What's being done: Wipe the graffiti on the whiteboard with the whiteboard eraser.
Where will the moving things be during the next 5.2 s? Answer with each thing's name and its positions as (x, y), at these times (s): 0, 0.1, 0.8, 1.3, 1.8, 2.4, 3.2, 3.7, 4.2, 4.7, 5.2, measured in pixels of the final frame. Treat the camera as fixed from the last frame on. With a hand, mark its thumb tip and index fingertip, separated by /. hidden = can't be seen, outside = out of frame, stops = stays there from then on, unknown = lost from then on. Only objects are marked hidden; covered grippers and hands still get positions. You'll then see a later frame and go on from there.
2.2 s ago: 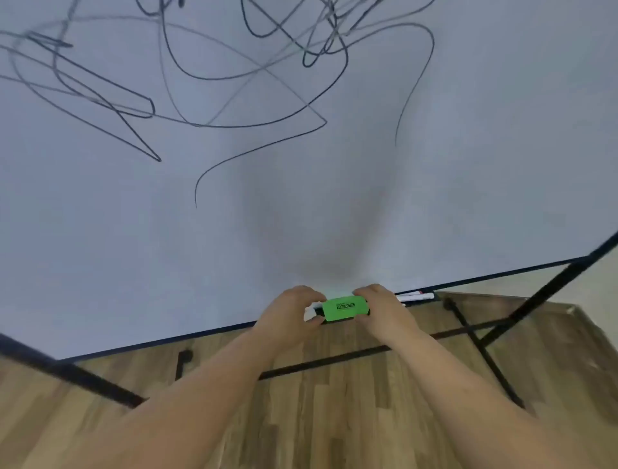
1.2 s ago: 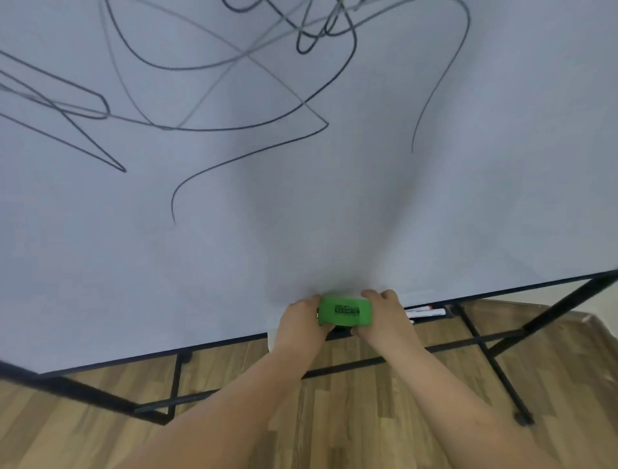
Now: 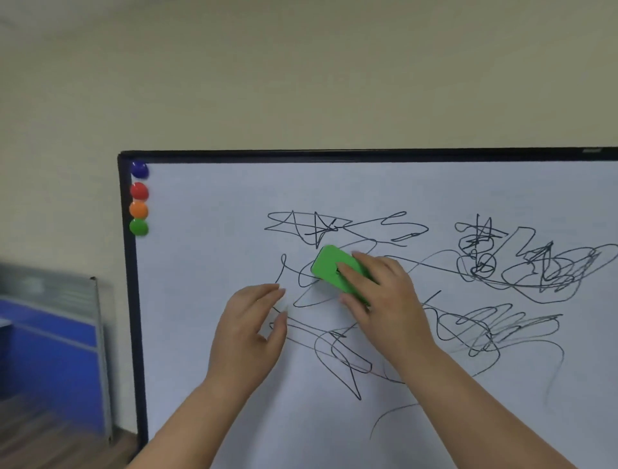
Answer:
green whiteboard eraser: (340, 271) (339, 241) (309, 195) (285, 242) (298, 288) (308, 245) (315, 255) (309, 311) (335, 327) (344, 305) (370, 285)
left hand: (281, 310)/(280, 290) (263, 298)/(263, 278) (229, 315)/(234, 287) (242, 316)/(248, 288) (242, 319)/(249, 290) (227, 307)/(233, 281) (282, 165)/(279, 144) (284, 165)/(281, 152) (289, 170)/(281, 150) (306, 177)/(284, 150) (315, 172)/(296, 149)
right hand: (343, 293)/(344, 265) (340, 265)/(344, 237) (310, 222)/(312, 193) (292, 265)/(289, 238) (312, 301)/(301, 283) (316, 265)/(312, 241) (327, 270)/(317, 251) (323, 318)/(311, 306) (342, 331)/(335, 317) (352, 319)/(346, 299) (379, 300)/(377, 281)

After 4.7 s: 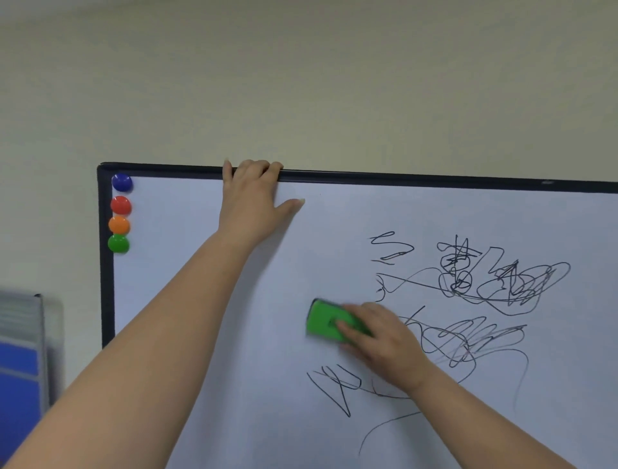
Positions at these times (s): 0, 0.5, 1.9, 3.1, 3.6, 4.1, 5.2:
green whiteboard eraser: (335, 322) (359, 302) (377, 326) (416, 350) (395, 308) (396, 316) (436, 271)
left hand: (299, 197)/(277, 169) (308, 192)/(288, 169) (375, 197)/(356, 173) (379, 197)/(356, 176) (376, 193)/(355, 175) (377, 196)/(355, 178) (385, 200)/(370, 177)
right hand: (343, 335)/(337, 316) (368, 316)/(366, 298) (386, 336)/(379, 324) (424, 361)/(419, 344) (405, 318)/(397, 306) (406, 323)/(397, 313) (431, 294)/(439, 273)

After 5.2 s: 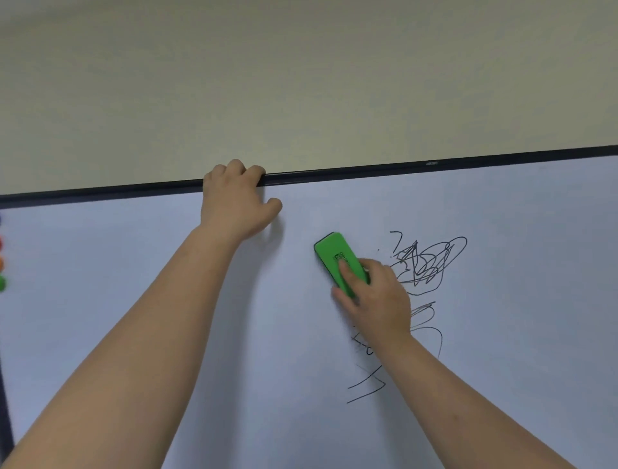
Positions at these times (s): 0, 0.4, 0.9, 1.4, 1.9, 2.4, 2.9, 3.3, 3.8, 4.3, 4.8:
green whiteboard eraser: (340, 263) (374, 268) (398, 271) (432, 269) (442, 259) (368, 289) (368, 313) (368, 310) (389, 328) (363, 343) (350, 384)
right hand: (338, 287)/(342, 264) (357, 289)/(371, 263) (386, 291)/(399, 269) (413, 287)/(431, 265) (426, 275)/(446, 253) (373, 315)/(373, 290) (386, 331)/(373, 311) (381, 328)/(377, 311) (394, 350)/(393, 329) (374, 362)/(369, 342) (367, 390)/(352, 381)

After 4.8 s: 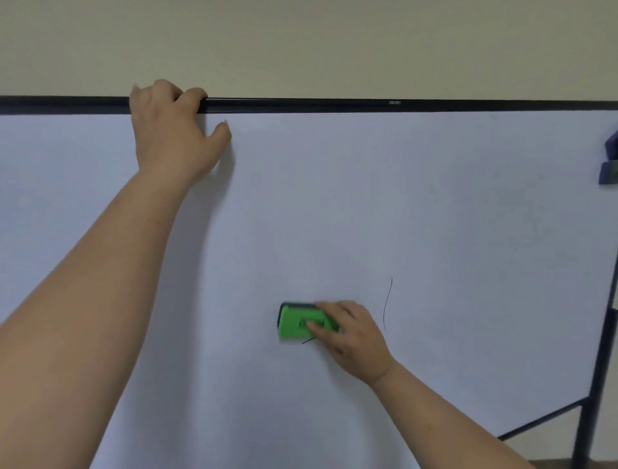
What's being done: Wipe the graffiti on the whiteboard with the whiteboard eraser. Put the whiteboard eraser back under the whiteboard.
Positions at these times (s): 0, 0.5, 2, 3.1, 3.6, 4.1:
green whiteboard eraser: (306, 322) (309, 327) (337, 220) (295, 396) outside outside
left hand: (221, 119)/(198, 95) (219, 118)/(198, 94) (219, 123)/(195, 98) (224, 209)/(230, 200) (304, 422)/(312, 418) outside
right hand: (321, 327)/(308, 319) (325, 330)/(312, 321) (331, 249)/(337, 222) (314, 406)/(305, 387) outside outside

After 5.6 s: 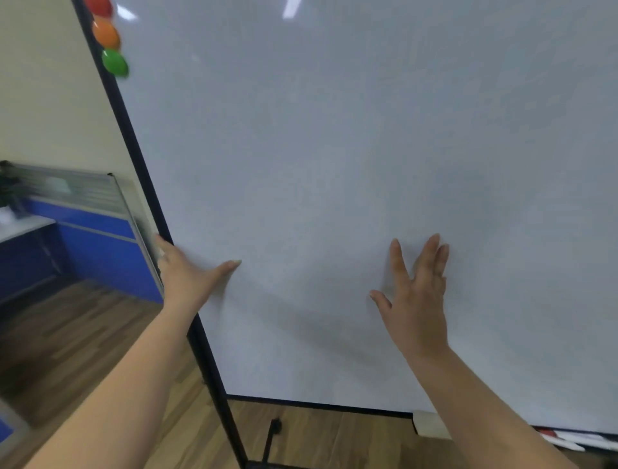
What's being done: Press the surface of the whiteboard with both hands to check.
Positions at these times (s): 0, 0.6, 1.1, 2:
black-framed rolling whiteboard: (415, 193) (384, 180) (404, 174) (387, 165)
left hand: (240, 259)/(154, 237) (260, 242)/(195, 210) (286, 220)/(232, 189) (298, 200)/(255, 174)
right hand: (373, 295)/(399, 243) (386, 266)/(396, 221) (402, 246)/(403, 202) (395, 228)/(397, 188)

